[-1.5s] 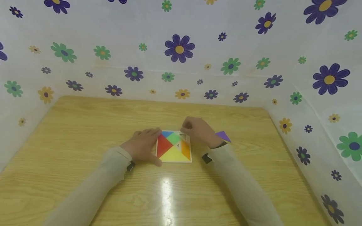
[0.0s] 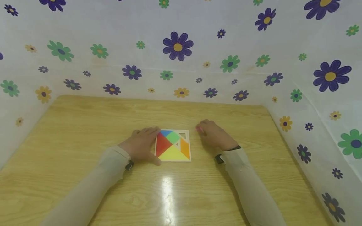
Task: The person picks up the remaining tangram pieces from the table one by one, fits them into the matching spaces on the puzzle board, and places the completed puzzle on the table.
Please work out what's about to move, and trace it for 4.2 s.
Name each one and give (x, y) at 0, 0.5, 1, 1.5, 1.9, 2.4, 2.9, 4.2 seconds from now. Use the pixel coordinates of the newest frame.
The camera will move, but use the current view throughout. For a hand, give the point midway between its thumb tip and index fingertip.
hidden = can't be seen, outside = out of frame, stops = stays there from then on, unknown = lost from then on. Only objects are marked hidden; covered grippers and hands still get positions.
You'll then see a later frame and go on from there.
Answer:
small pink triangle piece: (199, 129) (199, 133) (199, 135) (201, 134) (200, 134) (200, 135) hidden (202, 136)
right hand: (198, 130) (201, 133) (200, 135) (200, 135) (200, 135) (200, 137) (200, 139) (200, 132)

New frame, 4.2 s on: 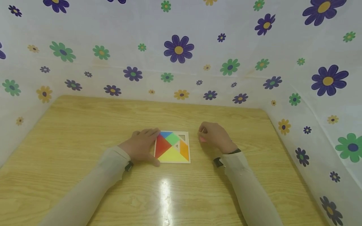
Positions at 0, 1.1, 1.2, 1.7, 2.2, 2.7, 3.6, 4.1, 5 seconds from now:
small pink triangle piece: (202, 138) (198, 134) (198, 134) (196, 133) (194, 132) (190, 135) (176, 143) (177, 145) (177, 147)
right hand: (200, 134) (199, 130) (199, 130) (196, 129) (196, 129) (191, 130) (180, 137) stops

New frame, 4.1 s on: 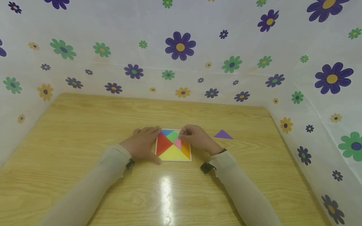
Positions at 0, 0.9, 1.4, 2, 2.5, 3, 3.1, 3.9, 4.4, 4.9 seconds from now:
right hand: (181, 136) (181, 136) (177, 135) (180, 143) (177, 140) (182, 136) (187, 132) (223, 135) stops

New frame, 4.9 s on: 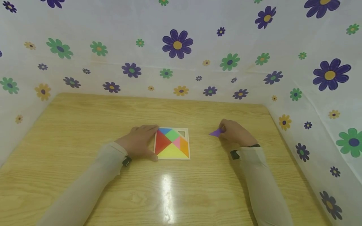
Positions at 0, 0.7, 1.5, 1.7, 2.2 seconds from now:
purple triangle piece: (217, 132) (186, 129) (182, 132) stops
right hand: (219, 132) (190, 126) (185, 129) stops

